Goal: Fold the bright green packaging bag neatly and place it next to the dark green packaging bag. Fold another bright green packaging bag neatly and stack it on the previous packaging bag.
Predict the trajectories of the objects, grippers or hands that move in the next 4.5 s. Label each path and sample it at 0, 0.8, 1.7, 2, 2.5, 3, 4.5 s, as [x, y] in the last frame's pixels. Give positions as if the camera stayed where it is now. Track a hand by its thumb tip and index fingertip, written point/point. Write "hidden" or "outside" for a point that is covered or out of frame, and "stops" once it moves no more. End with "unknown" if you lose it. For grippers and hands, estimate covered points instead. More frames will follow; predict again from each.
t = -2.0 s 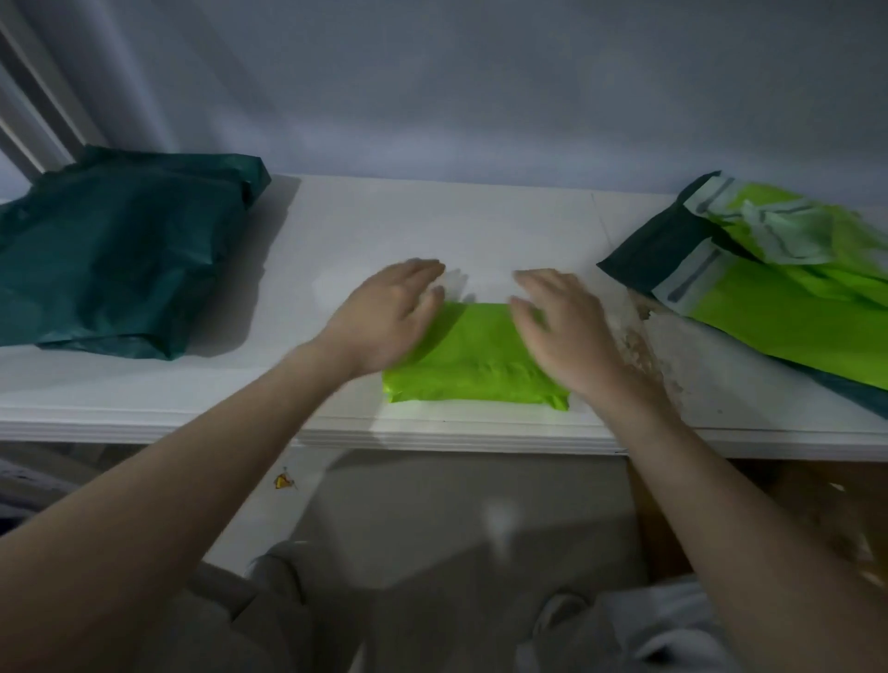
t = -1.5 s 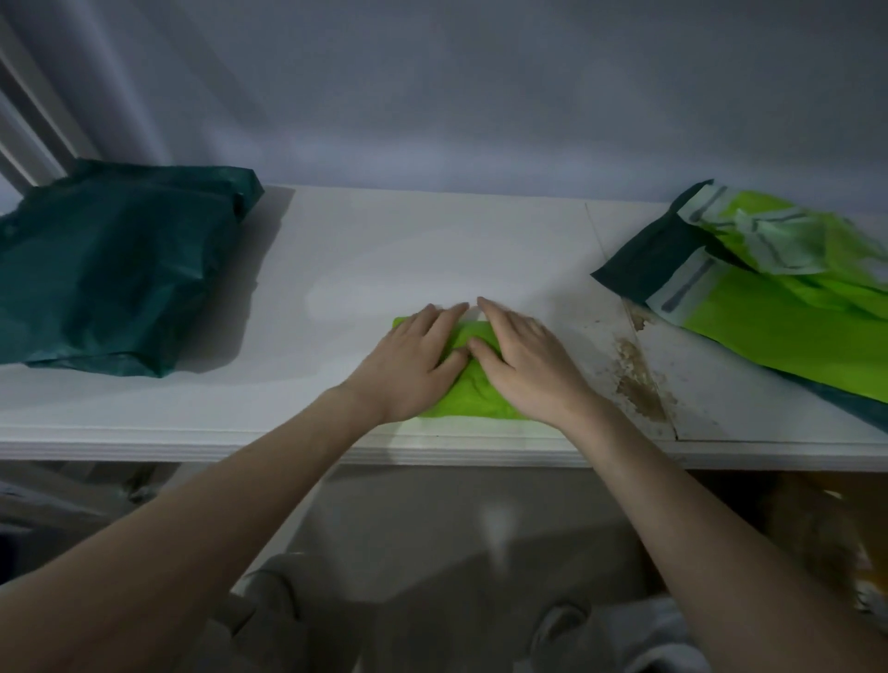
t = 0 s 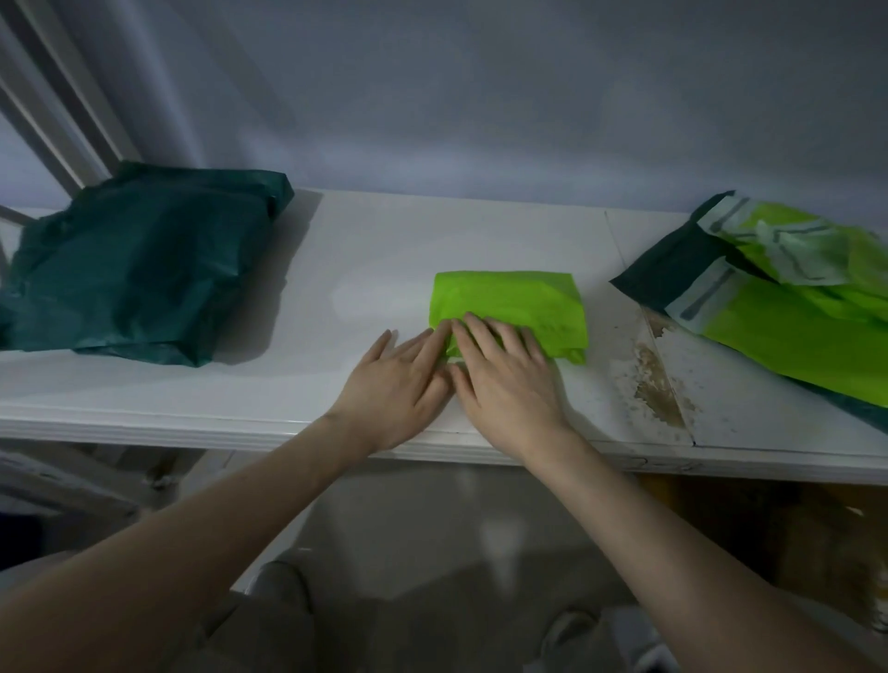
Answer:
plain bright green mailer bag: [508, 314] [509, 314] [365, 254] [354, 250] [343, 242] [333, 240] [333, 240]
bright green mailer bag with white labels: [812, 253] [812, 253] [812, 253] [812, 253] [812, 253] [812, 253] outside
left hand: [446, 374]/[445, 331] [493, 356]/[461, 342] [352, 278]/[340, 246] [342, 268]/[325, 232] [373, 250]/[359, 198] [636, 242]/[621, 191] outside
right hand: [456, 370]/[463, 341] [546, 366]/[569, 354] [370, 286]/[373, 244] [356, 282]/[351, 241] [405, 255]/[401, 196] [705, 251]/[731, 185] outside

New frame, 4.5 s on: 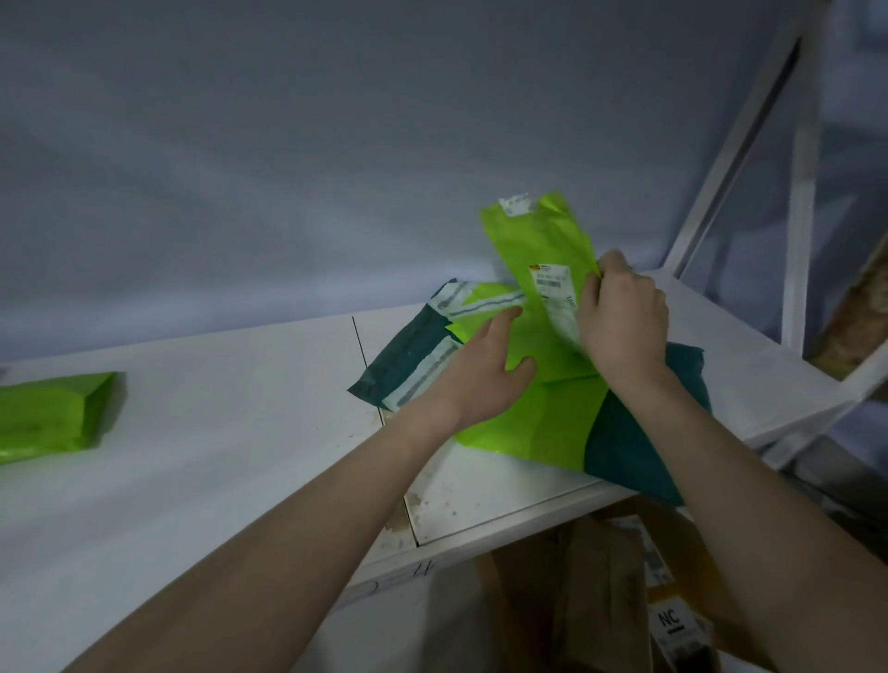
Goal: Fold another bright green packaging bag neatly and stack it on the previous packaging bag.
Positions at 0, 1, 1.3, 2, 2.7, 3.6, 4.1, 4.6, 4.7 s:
bright green mailer bag with white labels: [549, 275] [189, 341] [178, 413] [218, 465] [219, 456] [222, 492] [226, 508] stops
left hand: [534, 356]/[518, 301] [81, 367]/[102, 336] [64, 444]/[95, 419] [99, 464]/[122, 482] [100, 479]/[87, 501] [71, 454]/[114, 468] [121, 488]/[131, 453] stops
right hand: [602, 270]/[604, 275] [247, 358]/[283, 302] [207, 404]/[220, 411] [264, 441]/[257, 443] [272, 449]/[282, 457] [288, 413]/[269, 447] [256, 470]/[279, 429] [231, 468]/[265, 429] [228, 494]/[258, 436]

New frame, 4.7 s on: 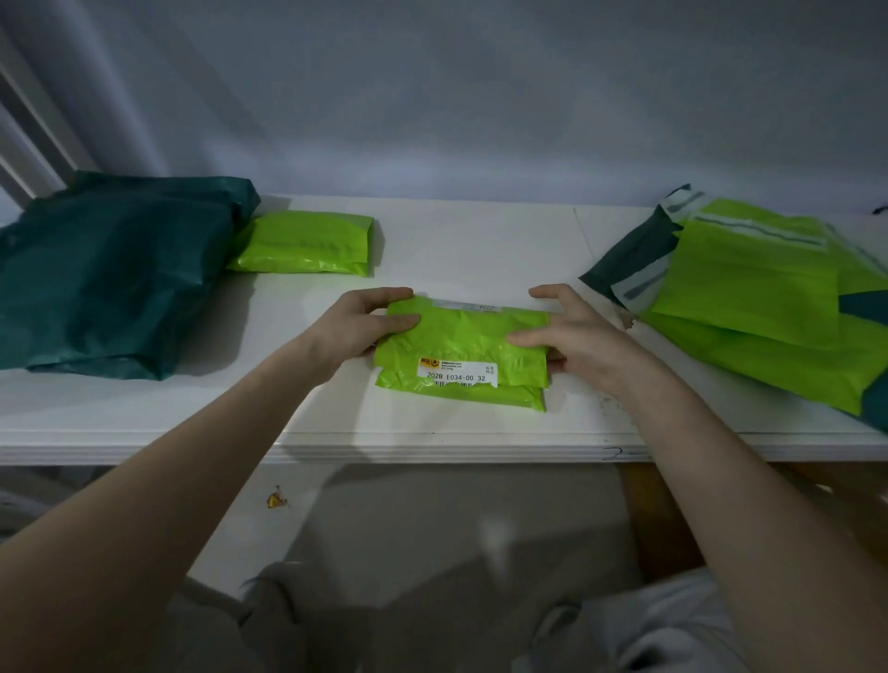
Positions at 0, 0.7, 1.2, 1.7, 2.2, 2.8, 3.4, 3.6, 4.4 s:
bright green mailer bag with white labels: [463, 352] [469, 353] [464, 348] [469, 324] [477, 319] [483, 317] stops
left hand: [419, 316]/[417, 288] [422, 337]/[416, 295] [432, 353]/[429, 309] [415, 325]/[419, 286] [400, 367]/[407, 359] [422, 371]/[406, 374] [410, 361]/[407, 371] [460, 372]/[461, 343] [488, 367]/[491, 324]
right hand: [503, 339]/[519, 297] [505, 355]/[515, 307] [454, 359]/[471, 311] [483, 328]/[488, 290] [438, 379]/[440, 367] [435, 376]/[453, 362] [483, 360]/[498, 353] [483, 372]/[496, 346] [519, 352]/[534, 340]

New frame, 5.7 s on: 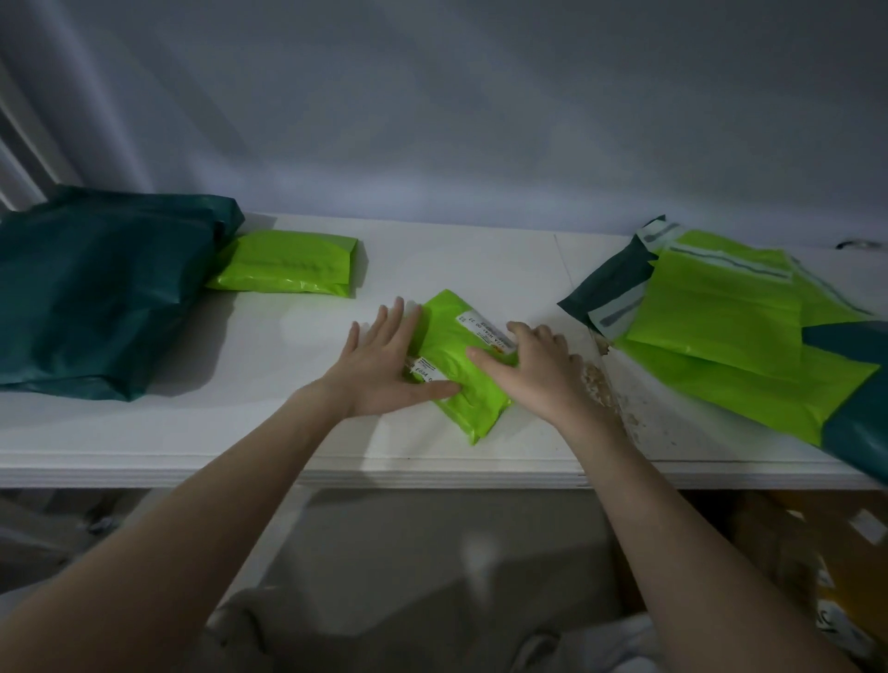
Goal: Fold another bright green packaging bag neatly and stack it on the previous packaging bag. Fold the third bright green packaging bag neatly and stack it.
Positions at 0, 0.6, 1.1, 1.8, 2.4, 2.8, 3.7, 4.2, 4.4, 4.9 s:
bright green mailer bag with white labels: [462, 362] [425, 333] [368, 329] [336, 304] [342, 349] [311, 327] [263, 333] [253, 334] stops
flat bright green mailer bag: [721, 305] [721, 305] [721, 305] [721, 305] [721, 305] [721, 305] [721, 305] [721, 305] [721, 305] [703, 311]
left hand: [456, 384]/[418, 297] [357, 295]/[321, 249] [301, 267]/[308, 265] [228, 257]/[226, 251] [263, 328]/[267, 291] [280, 343]/[275, 309] [346, 295]/[335, 251] [531, 291]/[521, 253] [607, 314]/[595, 296] [667, 321]/[642, 312]
right hand: [471, 349]/[506, 328] [439, 321]/[448, 319] [364, 302]/[376, 290] [343, 315]/[360, 296] [324, 341]/[350, 322] [289, 330]/[335, 306] [405, 301]/[408, 260] [651, 300]/[659, 259] [729, 323]/[748, 291] [762, 351]/[794, 329]

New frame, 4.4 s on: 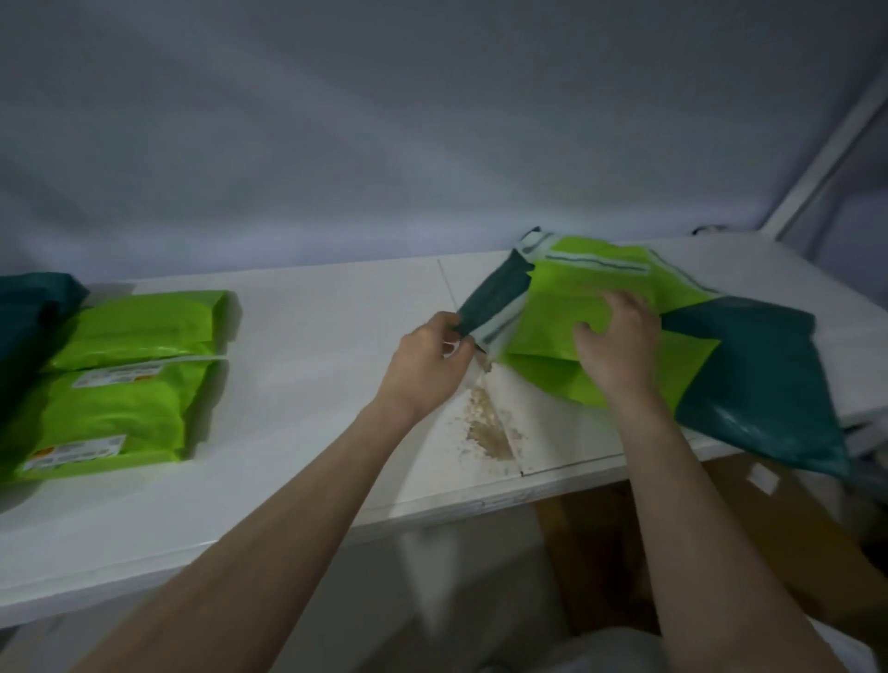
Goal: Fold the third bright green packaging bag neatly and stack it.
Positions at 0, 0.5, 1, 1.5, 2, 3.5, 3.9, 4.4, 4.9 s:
flat bright green mailer bag: [583, 308] [588, 310] [562, 316] [457, 330] [349, 380] [347, 402] [358, 407] [346, 379] [359, 412]
left hand: [469, 337]/[460, 319] [536, 331]/[516, 324] [523, 328]/[487, 302] [376, 271]/[397, 307] [273, 341]/[210, 276] [274, 384]/[258, 343] [285, 382]/[259, 354] [272, 356]/[259, 378] [243, 378]/[275, 372]
right hand: [582, 326]/[596, 293] [620, 346]/[645, 319] [610, 335]/[644, 289] [495, 304]/[501, 284] [375, 361]/[370, 343] [387, 365]/[396, 325] [398, 394]/[412, 349] [405, 366]/[400, 368] [416, 357]/[398, 369]

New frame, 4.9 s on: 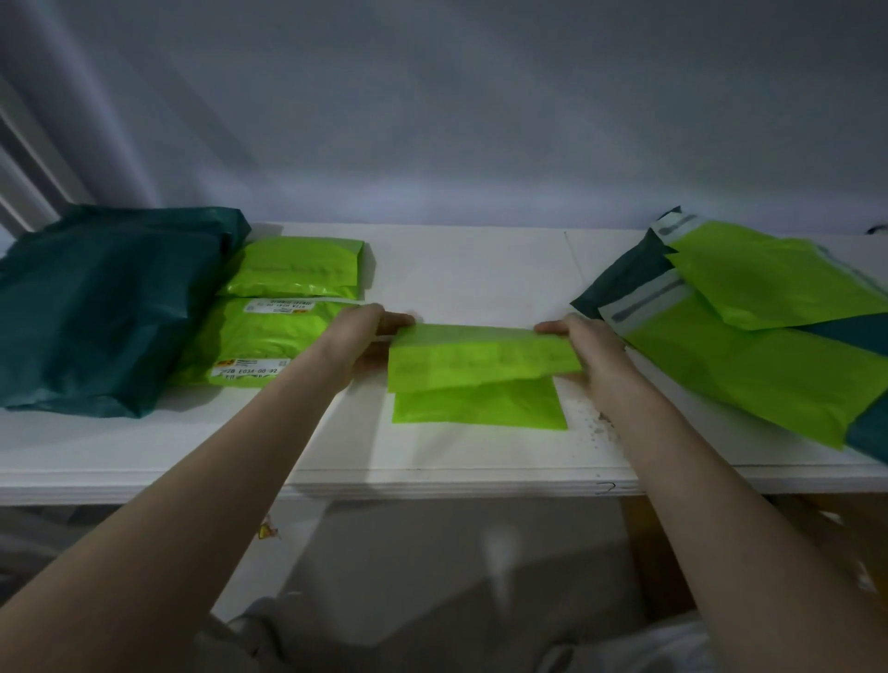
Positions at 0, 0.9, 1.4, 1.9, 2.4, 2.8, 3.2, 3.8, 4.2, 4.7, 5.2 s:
flat bright green mailer bag: [480, 375] [479, 375] [478, 374] [469, 376] [469, 372] [472, 353] [481, 346] [482, 349] [481, 344] [483, 346] [473, 341]
left hand: [388, 324]/[417, 323] [439, 355]/[420, 321] [435, 352]/[414, 322] [455, 348]/[446, 315] [449, 356]/[453, 319] [454, 338]/[448, 301] [435, 316]/[433, 285] [415, 412]/[410, 384] [420, 420]/[414, 388] [446, 396]/[447, 350] [492, 400]/[494, 349]
right hand: [551, 328]/[531, 338] [514, 366]/[512, 328] [509, 381]/[524, 341] [473, 338]/[483, 311] [461, 361]/[465, 322] [465, 343]/[472, 302] [468, 326]/[485, 317] [431, 409]/[440, 383] [432, 416]/[443, 395] [487, 400]/[503, 365] [488, 399]/[498, 358]

